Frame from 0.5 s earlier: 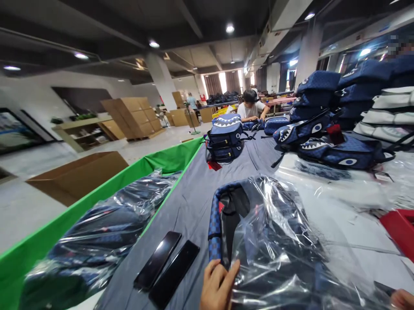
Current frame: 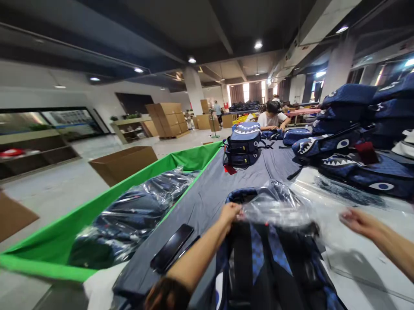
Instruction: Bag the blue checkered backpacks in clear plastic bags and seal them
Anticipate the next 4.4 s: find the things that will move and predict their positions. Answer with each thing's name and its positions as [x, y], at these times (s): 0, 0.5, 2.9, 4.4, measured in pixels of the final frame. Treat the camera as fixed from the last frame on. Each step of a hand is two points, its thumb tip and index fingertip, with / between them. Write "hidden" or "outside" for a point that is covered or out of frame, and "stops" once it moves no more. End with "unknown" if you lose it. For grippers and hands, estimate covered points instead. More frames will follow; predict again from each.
clear plastic bag: [285, 211] [250, 154] [260, 228] [259, 227]
left hand: [246, 201]/[241, 206] [217, 190]/[222, 187] [270, 285]/[268, 270] [298, 293]/[291, 290]

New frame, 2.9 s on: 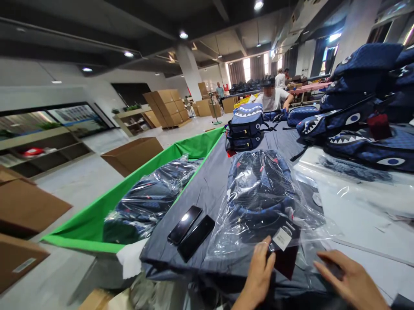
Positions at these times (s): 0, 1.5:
left hand: [271, 253]/[270, 241] [296, 258]/[291, 256]
right hand: [312, 259]/[312, 248] [307, 258]/[302, 251]

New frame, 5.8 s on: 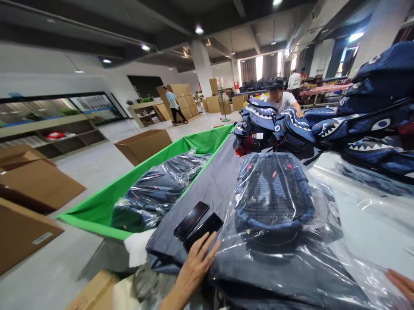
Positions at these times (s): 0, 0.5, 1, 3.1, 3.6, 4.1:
clear plastic bag: [275, 211] [278, 203] [281, 212] [281, 211] [279, 208] [274, 203]
left hand: [211, 254]/[218, 243] [215, 236]/[224, 238] [257, 236]/[255, 224] [275, 234]/[267, 238] [277, 235]/[269, 241] [276, 234]/[271, 241]

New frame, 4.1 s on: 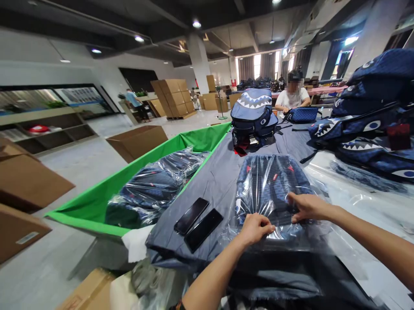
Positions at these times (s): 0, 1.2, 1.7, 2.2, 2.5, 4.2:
blue checkered shark backpack: [272, 191] [264, 195] [261, 195] [258, 196] [279, 196] [277, 175]
clear plastic bag: [273, 200] [263, 205] [259, 204] [256, 204] [280, 205] [276, 173]
left hand: [274, 229]/[270, 235] [244, 225]/[243, 225] unknown
right hand: [294, 220]/[293, 210] outside outside outside [350, 253]/[352, 269] unknown

